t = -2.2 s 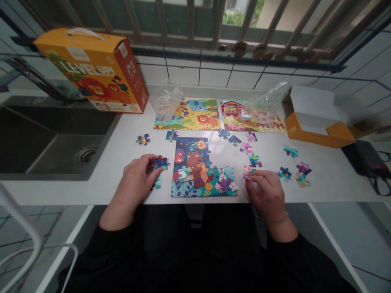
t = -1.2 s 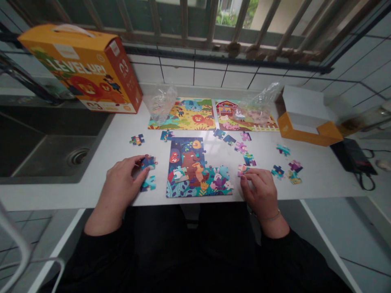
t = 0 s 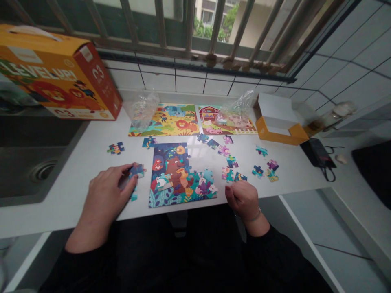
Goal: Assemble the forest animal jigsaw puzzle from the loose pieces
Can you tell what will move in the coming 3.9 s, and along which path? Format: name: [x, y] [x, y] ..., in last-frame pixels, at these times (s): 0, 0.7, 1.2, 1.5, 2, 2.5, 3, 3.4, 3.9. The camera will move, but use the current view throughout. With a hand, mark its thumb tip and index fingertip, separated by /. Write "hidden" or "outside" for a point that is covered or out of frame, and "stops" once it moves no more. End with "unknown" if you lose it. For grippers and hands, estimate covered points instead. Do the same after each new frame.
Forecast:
teal crocodile snout puzzle piece: [261, 151] [261, 150] [262, 152] [262, 151] [252, 162] [224, 193] [223, 191] [222, 188] [223, 186]
right hand: [227, 187]/[233, 201] [257, 152]/[265, 149] [257, 156]/[261, 148] [261, 155]/[264, 151] [252, 167]/[251, 156] [230, 197]/[221, 192] [224, 200]/[219, 194] [223, 198]/[217, 195] [216, 214]/[214, 190]

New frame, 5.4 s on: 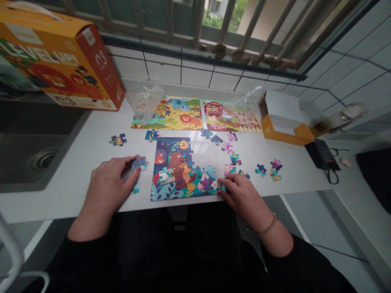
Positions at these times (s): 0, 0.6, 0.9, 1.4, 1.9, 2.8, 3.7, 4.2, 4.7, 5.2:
teal crocodile snout puzzle piece: [222, 186] [223, 187] [224, 188] [223, 188] [225, 186] [227, 184] [227, 185] [223, 175] [227, 171] [220, 171]
right hand: [222, 191]/[219, 182] [224, 195]/[218, 181] [224, 193]/[219, 183] [222, 193]/[218, 185] [222, 192]/[219, 184] [223, 191]/[228, 174] [227, 194]/[228, 181] [224, 183]/[220, 174] [231, 180]/[225, 172] [226, 181]/[217, 175]

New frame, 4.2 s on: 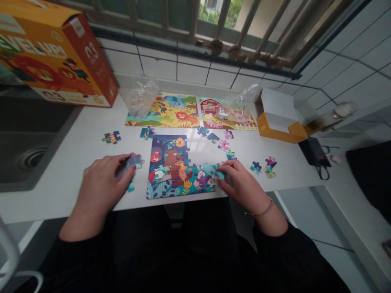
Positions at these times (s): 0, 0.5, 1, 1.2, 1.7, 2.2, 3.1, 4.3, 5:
dark blue puzzle piece: [135, 161] [134, 161] [135, 161] [134, 161] [133, 161] [129, 162] hidden [238, 185] [283, 173]
turquoise leaf-patterned puzzle piece: [131, 188] [131, 188] [131, 188] [131, 188] [131, 188] [131, 188] [131, 188] [125, 186] [121, 184]
left hand: [133, 167]/[129, 157] [133, 167]/[129, 157] [133, 167]/[129, 157] [132, 167]/[129, 158] [132, 167]/[131, 158] [124, 166]/[122, 160] outside [130, 188]/[124, 172] [127, 189]/[122, 179]
right hand: [220, 181]/[216, 172] [227, 177]/[222, 170] [222, 179]/[214, 173] [222, 177]/[213, 172] [220, 183]/[211, 174] [218, 192]/[209, 188] unknown

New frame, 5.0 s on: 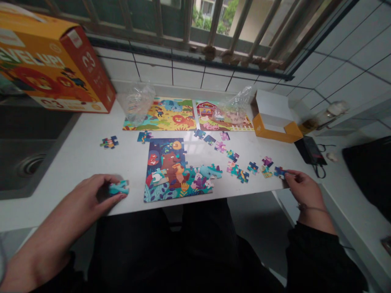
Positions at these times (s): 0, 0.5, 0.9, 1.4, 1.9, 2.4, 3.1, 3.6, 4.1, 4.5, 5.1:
dark blue puzzle piece: [280, 173] [274, 174] [275, 176] [275, 176] [274, 177] [273, 174] [266, 174] [279, 172] stops
turquoise leaf-patterned puzzle piece: [119, 188] [134, 182] [187, 185] [194, 173] [189, 173] [173, 174] hidden hidden [150, 161] stops
white and teal puzzle piece: [159, 177] [159, 177] [159, 177] [159, 177] [159, 177] [152, 179] [144, 181] [185, 190] [199, 192] [205, 190] [208, 188]
partly assembled forest puzzle: [172, 170] [172, 170] [172, 170] [172, 170] [172, 170] [172, 170] [172, 170] [160, 172] [162, 173] stops
left hand: [124, 193]/[120, 183] [136, 186]/[134, 180] [186, 186]/[189, 185] [192, 175]/[194, 177] [189, 176]/[189, 177] [172, 175]/[171, 175] [149, 188]/[141, 180] [185, 199]/[183, 188] [194, 201]/[198, 189] [197, 202]/[204, 190] [199, 205]/[206, 192]
right hand: [285, 174]/[286, 174] [264, 176]/[269, 172] [264, 176]/[270, 171] [264, 176]/[269, 172] [263, 177]/[269, 173] [263, 175]/[268, 171] [256, 174]/[258, 170] [204, 200]/[200, 194] [209, 199]/[203, 197] [217, 199]/[208, 196] [221, 204]/[209, 198]

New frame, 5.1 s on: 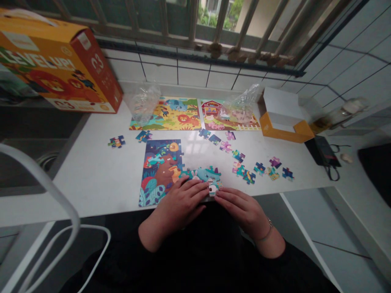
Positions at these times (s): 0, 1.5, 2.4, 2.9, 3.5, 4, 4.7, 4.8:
turquoise leaf-patterned puzzle piece: [155, 160] [155, 160] [155, 160] [156, 161] [178, 170] [211, 190] [263, 173] [263, 172]
yellow-green puzzle piece: [273, 173] [243, 177] [223, 186] [223, 187] [222, 186] [221, 188] [219, 192] [219, 192]
left hand: [203, 205]/[211, 192] [203, 204]/[213, 192] [203, 204]/[211, 192] [156, 167]/[149, 159] [178, 169]/[173, 169] [211, 187]/[202, 187] [208, 197]/[209, 180] [207, 197]/[208, 180]
right hand: [226, 205]/[214, 199] [251, 185]/[243, 176] [231, 198]/[219, 190] [228, 203]/[219, 191] [228, 197]/[221, 191] [217, 200]/[216, 184] [263, 179]/[263, 168] [265, 179]/[264, 167]

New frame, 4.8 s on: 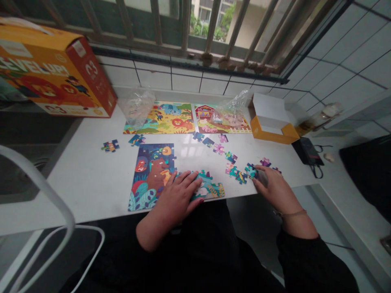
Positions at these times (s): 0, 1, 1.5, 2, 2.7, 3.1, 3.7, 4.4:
purple and pink puzzle piece: [265, 163] [238, 166] [210, 173] [204, 160] stops
green and navy puzzle piece: [231, 157] [231, 157] [231, 157] [231, 157] [230, 157] [230, 159] [209, 179] [210, 181]
left hand: [201, 198]/[202, 182] [193, 200]/[195, 184] stops
right hand: [256, 179]/[255, 168] [242, 172]/[241, 164] [216, 181]/[211, 178] [216, 160]/[216, 156] [228, 160]/[231, 153] [230, 161]/[230, 153] [214, 184]/[208, 184] [212, 189]/[209, 191]

